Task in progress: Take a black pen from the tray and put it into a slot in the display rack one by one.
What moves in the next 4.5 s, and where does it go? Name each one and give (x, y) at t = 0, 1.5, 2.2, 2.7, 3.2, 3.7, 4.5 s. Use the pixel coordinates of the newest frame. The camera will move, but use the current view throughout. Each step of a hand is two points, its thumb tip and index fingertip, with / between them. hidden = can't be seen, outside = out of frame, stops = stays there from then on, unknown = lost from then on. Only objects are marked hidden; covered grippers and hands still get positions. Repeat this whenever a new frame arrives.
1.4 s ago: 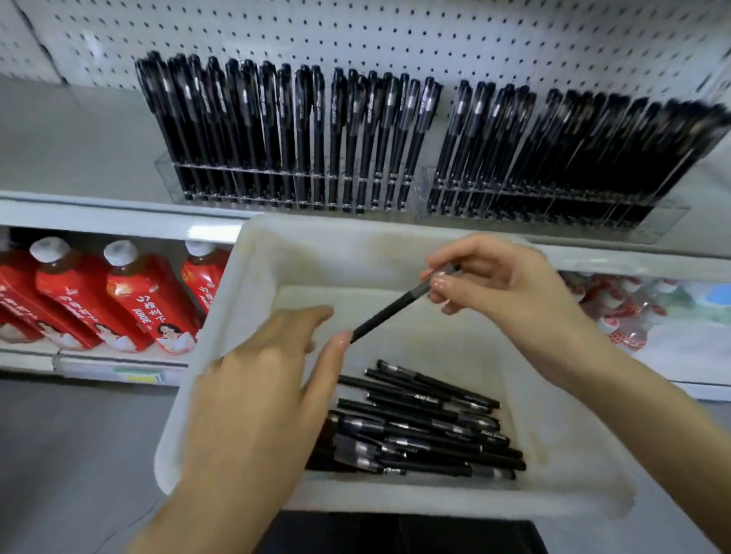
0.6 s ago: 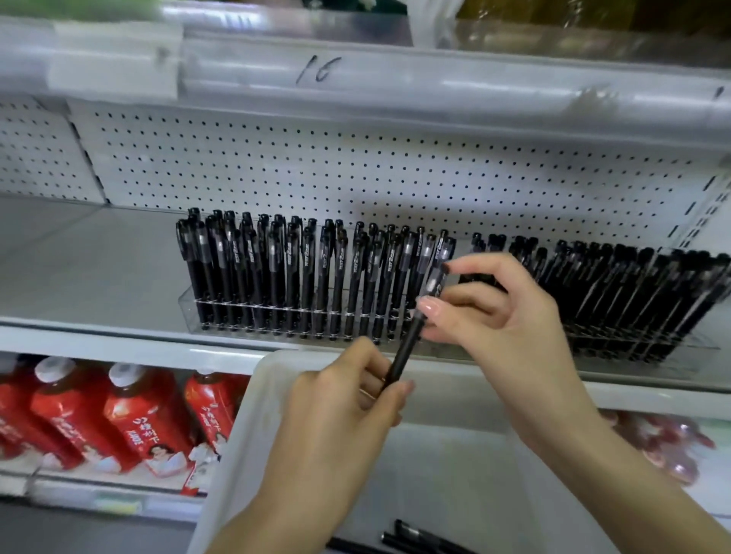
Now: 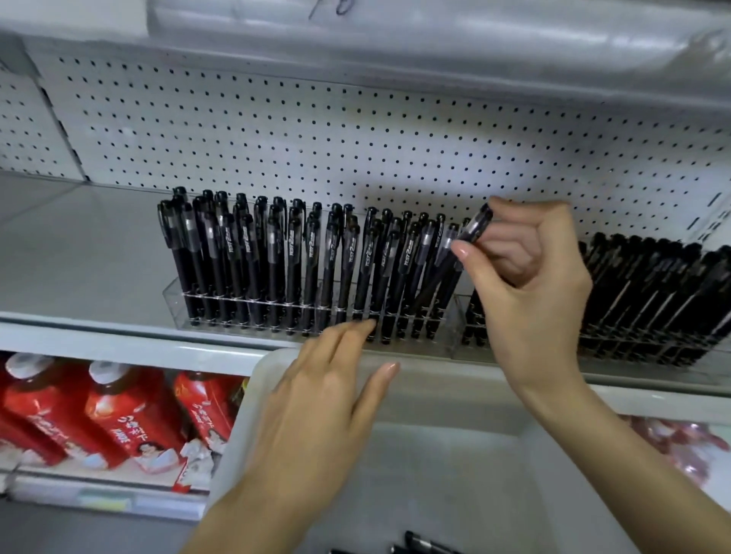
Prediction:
black capped pen: (450, 258) (459, 292) (459, 292) (459, 292) (459, 292) hidden hidden
black capped pen: outside outside outside outside (512, 347) (469, 261) (446, 287)
left hand: (398, 354)/(384, 311) outside/(313, 473) outside outside/(310, 529) (419, 399)/(387, 323) (413, 369)/(391, 339) (414, 368)/(390, 331)
right hand: (454, 238)/(501, 204) outside/(466, 526) outside outside/(485, 550) (518, 324)/(510, 295) (463, 241)/(506, 190) (433, 283)/(452, 226)

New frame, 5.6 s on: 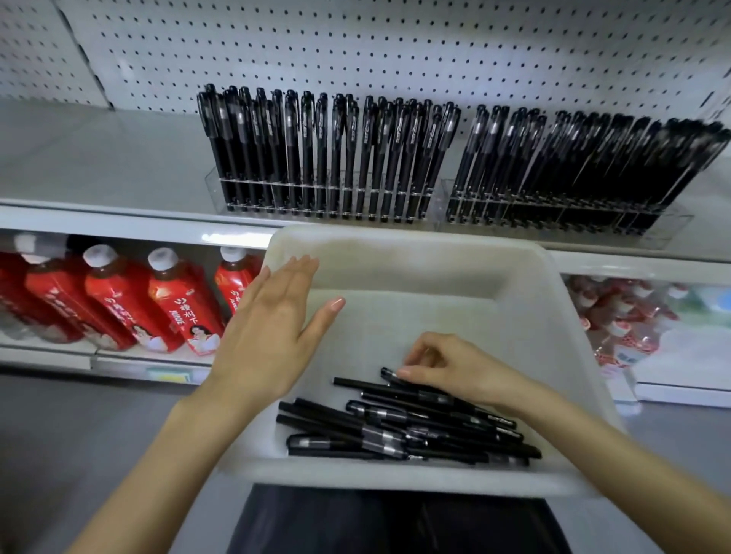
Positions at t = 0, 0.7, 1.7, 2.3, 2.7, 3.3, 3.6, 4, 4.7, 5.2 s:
black capped pen: (448, 399) (453, 399) (468, 119) (443, 154) (438, 163) stops
black capped pen: (413, 399) (413, 399) (413, 399) (413, 399) (413, 399) (413, 399) (413, 399) (413, 399) (411, 398) (374, 333)
left hand: (345, 295)/(320, 249) (343, 296)/(321, 246) (428, 227)/(412, 187) (425, 227)/(407, 210) (423, 227)/(407, 208) (432, 215)/(417, 155) (382, 260)/(362, 197) (318, 308)/(280, 251) (301, 324)/(311, 314) (336, 317)/(333, 324)
right hand: (393, 372)/(404, 365) (392, 389)/(406, 378) (481, 94)/(505, 55) (451, 127)/(457, 97) (442, 135)/(448, 109) (472, 124)/(470, 91) (399, 277)/(398, 269) (373, 383)/(376, 376) (369, 400)/(379, 408) (357, 340)/(366, 356)

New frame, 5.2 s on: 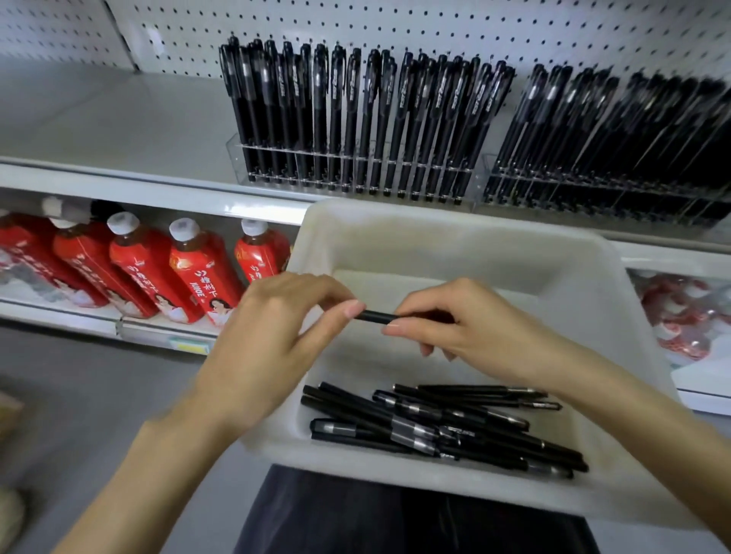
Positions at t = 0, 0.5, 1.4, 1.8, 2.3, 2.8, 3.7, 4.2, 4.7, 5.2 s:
black capped pen: (400, 320) (447, 244) (572, 101) (538, 125) (519, 134) stops
black capped pen: (482, 391) (482, 391) (482, 391) (482, 391) (482, 391) (482, 391) (463, 374) (571, 188) (628, 75) (554, 130)
left hand: (361, 300)/(355, 307) (380, 225)/(390, 282) (382, 205)/(361, 186) (383, 203)/(363, 192) (382, 208)/(362, 192) (376, 266)/(353, 225) (379, 310)/(352, 269) (502, 215)/(474, 169) (540, 206)/(515, 159) (539, 216)/(498, 178)
right hand: (381, 326)/(390, 344) (495, 240)/(475, 252) (575, 72)/(635, 14) (539, 102)/(566, 59) (521, 111)/(544, 53) (487, 330)/(481, 327) (477, 383)/(492, 388) (611, 159)/(625, 129) (644, 36)/outside (561, 97)/(580, 67)

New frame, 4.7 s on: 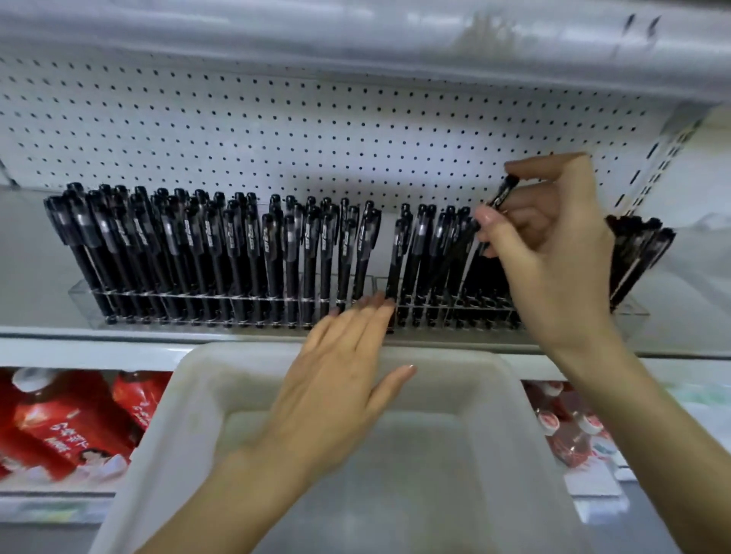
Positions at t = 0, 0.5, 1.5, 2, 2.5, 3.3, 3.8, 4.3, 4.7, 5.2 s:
black capped pen: (471, 234) (426, 269) (412, 280) hidden hidden hidden hidden hidden hidden hidden
black capped pen: outside outside outside outside outside (418, 494) (461, 314) (471, 257) (447, 271) (435, 272)
left hand: (416, 360)/(395, 295) (423, 362)/(386, 309) (401, 373)/(375, 278) outside outside (361, 499)/(372, 521) (436, 390)/(431, 395) (411, 348)/(392, 284) (414, 352)/(392, 284) (414, 358)/(391, 286)
right hand: (476, 200)/(517, 169) (424, 241)/(435, 214) (425, 267)/(427, 232) outside outside (415, 540)/(425, 500) (478, 279)/(500, 236) (473, 223)/(514, 207) (446, 249)/(461, 218) (433, 251)/(441, 216)

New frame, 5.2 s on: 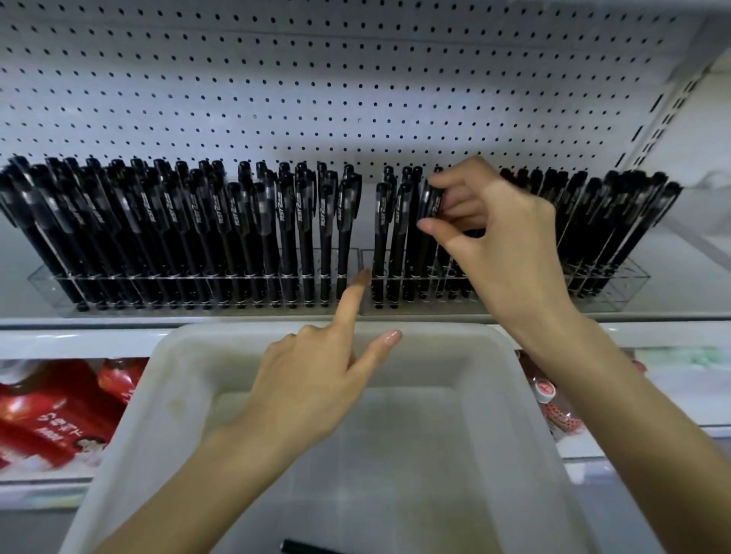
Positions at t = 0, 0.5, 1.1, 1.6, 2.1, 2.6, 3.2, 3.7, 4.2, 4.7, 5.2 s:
black capped pen: outside outside outside outside (387, 509) (454, 330) (484, 214) (448, 235) (450, 241) hidden hidden
left hand: (400, 334)/(375, 257) (403, 330)/(371, 260) outside outside outside/(364, 488) (435, 385)/(440, 390) (393, 326)/(378, 255) (386, 332)/(374, 252) (388, 334)/(375, 256) (233, 469)/(257, 384) (215, 505)/(201, 377)
right hand: (419, 217)/(427, 178) (442, 226)/(447, 181) outside outside (401, 541)/(400, 531) (512, 308)/(513, 240) (489, 186)/(527, 152) (451, 202)/(451, 167) (451, 219)/(456, 167) (361, 520)/(377, 481) (368, 542)/(388, 525)

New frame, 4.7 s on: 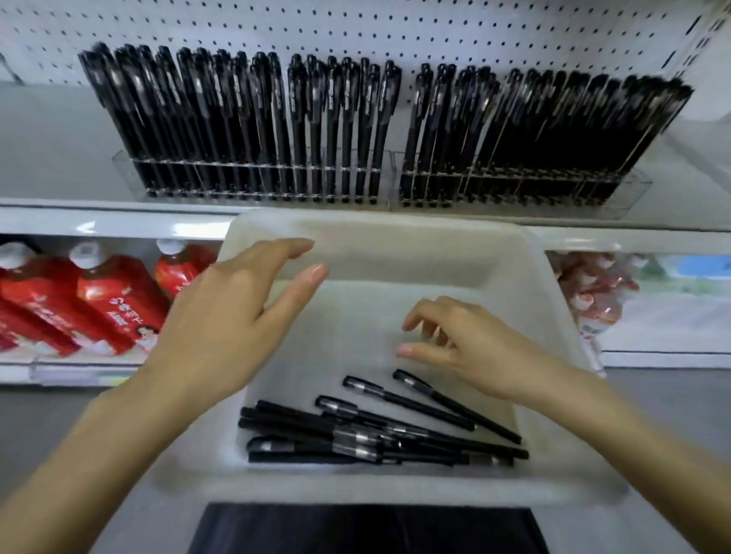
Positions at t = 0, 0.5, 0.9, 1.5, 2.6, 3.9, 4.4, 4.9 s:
black capped pen: (457, 407) (449, 410) (447, 410) (499, 185) (495, 129) hidden hidden hidden
black capped pen: (409, 403) (409, 403) (409, 403) (409, 403) hidden (414, 405) (411, 385) (424, 330)
left hand: (316, 263)/(316, 236) (297, 301)/(268, 235) (302, 299)/(272, 239) (405, 221)/(375, 172) (426, 227)/(397, 186) (308, 346)/(282, 279) (303, 342)/(278, 265) (335, 286)/(307, 204)
right hand: (392, 348)/(403, 331) (393, 379)/(408, 369) (386, 379)/(397, 372) (503, 149)/(534, 107) (496, 113)/(511, 64) (356, 392)/(364, 376) (361, 364)/(363, 349) (394, 290)/(407, 270)

